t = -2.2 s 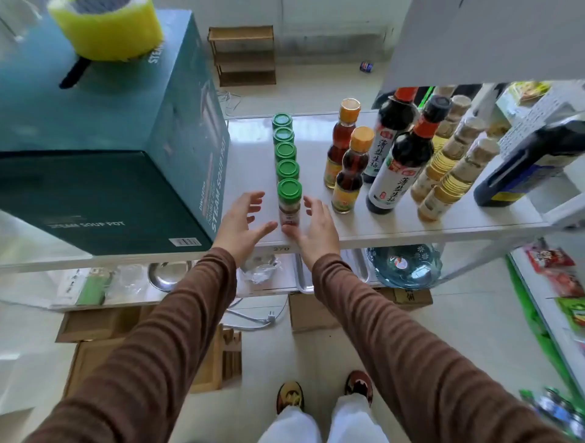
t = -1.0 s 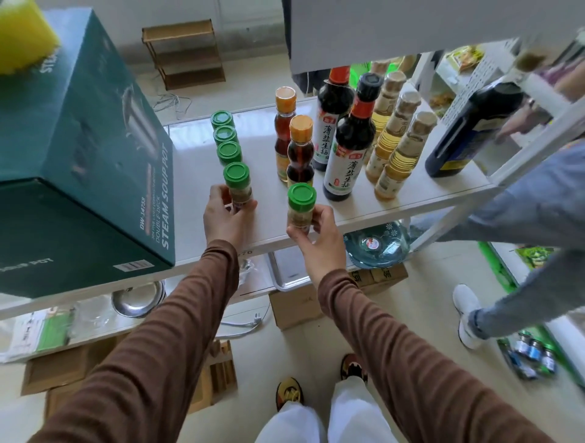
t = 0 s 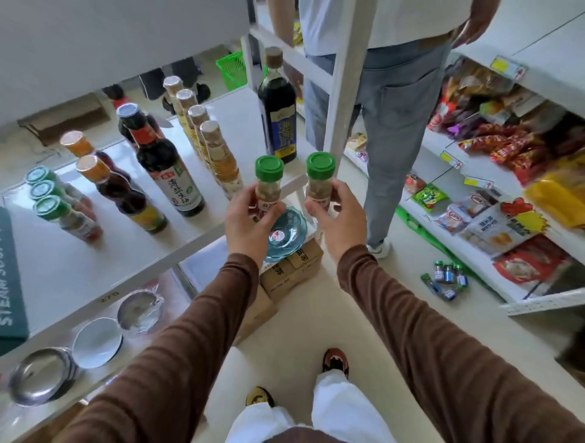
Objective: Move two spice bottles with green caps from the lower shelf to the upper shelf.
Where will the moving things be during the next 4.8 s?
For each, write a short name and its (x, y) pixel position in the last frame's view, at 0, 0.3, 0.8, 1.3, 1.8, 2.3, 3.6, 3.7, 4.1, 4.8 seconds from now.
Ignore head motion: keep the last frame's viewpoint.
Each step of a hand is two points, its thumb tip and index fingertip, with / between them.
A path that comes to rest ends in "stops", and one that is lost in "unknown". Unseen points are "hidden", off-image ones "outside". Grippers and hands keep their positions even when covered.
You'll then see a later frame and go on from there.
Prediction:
green-capped spice bottle: (319, 180) (350, 174) (414, 165) (473, 155) outside outside outside stops
green-capped spice bottle: (268, 183) (302, 175) (371, 155) (431, 144) outside outside outside outside outside outside
left hand: (284, 205)/(270, 189) (309, 200)/(295, 183) (365, 182)/(354, 166) (420, 173)/(404, 156) (566, 127)/(557, 115) outside outside outside outside outside
right hand: (306, 203)/(320, 184) (334, 198)/(349, 180) (394, 187)/(409, 171) (449, 176)/(465, 162) outside outside outside outside outside outside

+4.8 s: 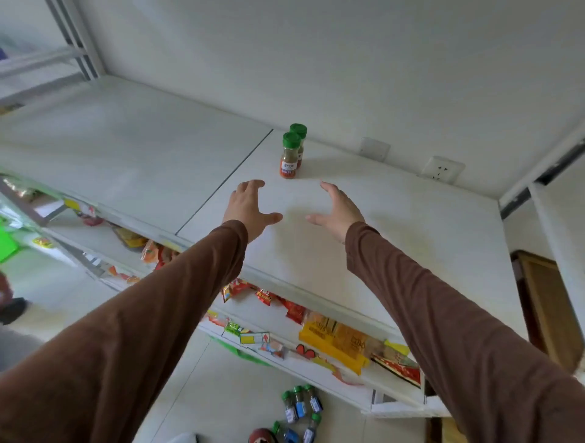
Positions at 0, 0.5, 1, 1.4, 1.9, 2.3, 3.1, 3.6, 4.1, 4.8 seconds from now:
left hand: (279, 214)/(261, 184) outside/(210, 391) outside unknown
right hand: (308, 216)/(324, 184) outside/(302, 356) outside unknown

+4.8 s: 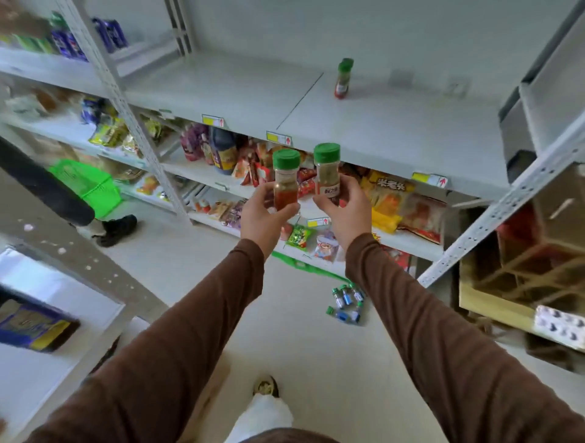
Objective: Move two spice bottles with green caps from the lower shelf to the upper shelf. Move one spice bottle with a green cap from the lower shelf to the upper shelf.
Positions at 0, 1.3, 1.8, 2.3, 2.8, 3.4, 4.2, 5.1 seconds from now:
green-capped spice bottle: (327, 170) (344, 90) (342, 87) (341, 81) stops
green-capped spice bottle: (286, 178) (333, 97) (331, 98) (334, 98) (336, 97) stops
left hand: (298, 207)/(286, 191) (339, 107)/(328, 100) (336, 107)/(326, 99) (337, 104)/(330, 97) (341, 104)/(332, 99) (321, 121)/(312, 107) (254, 246)/(236, 216) outside
right hand: (313, 196)/(329, 180) (338, 102)/(343, 91) (335, 99)/(342, 90) (346, 106)/(350, 93) (352, 107)/(354, 97) (343, 121)/(346, 109) (267, 237)/(260, 205) outside

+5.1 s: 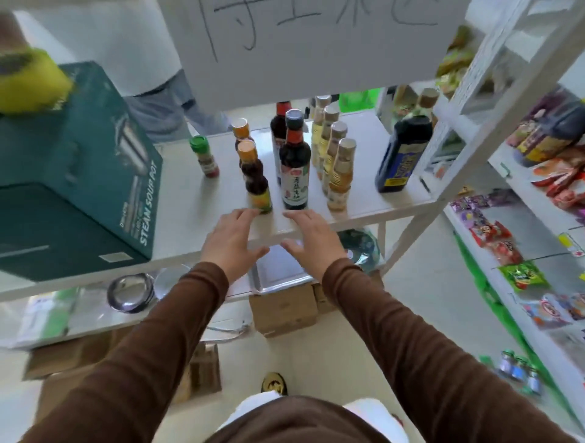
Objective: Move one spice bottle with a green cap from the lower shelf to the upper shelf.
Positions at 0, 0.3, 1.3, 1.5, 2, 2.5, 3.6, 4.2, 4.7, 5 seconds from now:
green-capped spice bottle: (205, 157) (205, 157) (182, 170) (194, 188) (422, 203) outside outside outside stops
left hand: (266, 246)/(257, 210) (211, 225)/(194, 193) (189, 218)/(176, 195) (198, 239)/(185, 212) (374, 244)/(379, 201) outside outside outside outside outside
right hand: (283, 239)/(286, 213) (217, 211)/(227, 189) (177, 189)/(188, 176) (185, 208)/(200, 193) (396, 221)/(416, 211) outside outside outside outside outside

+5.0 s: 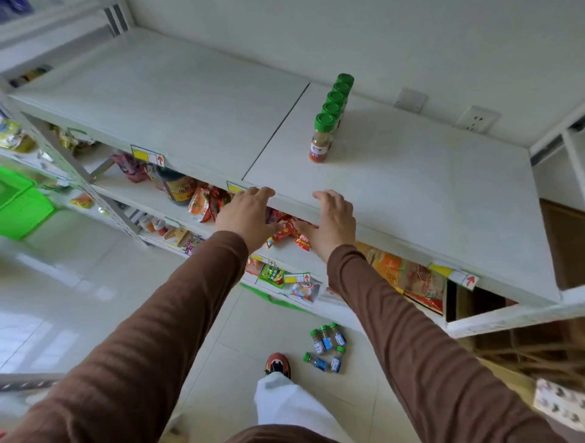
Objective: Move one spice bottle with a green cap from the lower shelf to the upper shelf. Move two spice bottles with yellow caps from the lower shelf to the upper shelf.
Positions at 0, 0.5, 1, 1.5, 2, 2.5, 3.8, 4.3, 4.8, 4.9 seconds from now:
yellow-capped bottle of dark oil: hidden hidden hidden hidden hidden hidden outside (432, 256) (400, 131) (393, 120)
yellow-capped bottle of dark oil: hidden hidden hidden hidden hidden hidden outside (373, 292) (371, 151) (371, 139)
left hand: (281, 223)/(271, 191) (226, 393)/(205, 340) outside unknown
right hand: (299, 221)/(314, 196) (238, 398)/(249, 339) outside unknown

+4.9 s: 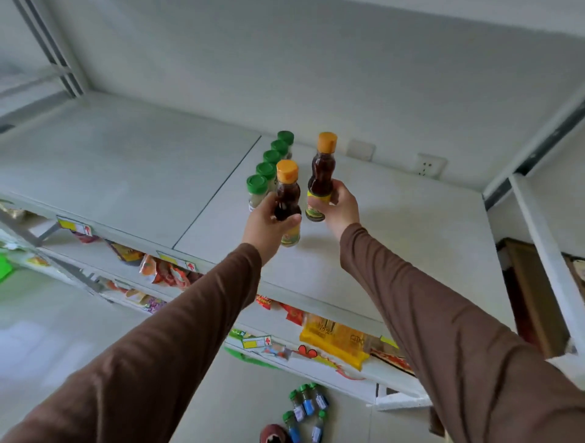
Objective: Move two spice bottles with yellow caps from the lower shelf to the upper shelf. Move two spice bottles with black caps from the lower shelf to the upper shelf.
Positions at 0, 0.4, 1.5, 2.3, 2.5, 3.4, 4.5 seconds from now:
yellow-capped bottle of dark oil: (321, 177) (318, 157) stops
yellow-capped bottle of dark oil: (288, 203) (300, 180) (302, 175) (308, 168) stops
left hand: (297, 218)/(290, 195) (310, 191)/(301, 175) (315, 184)/(304, 167) (228, 348)/(213, 298) outside/(138, 374) unknown
right hand: (308, 203)/(320, 188) (307, 182)/(316, 168) (322, 198)/(333, 177) (258, 339)/(277, 290) (194, 430)/(212, 354) unknown

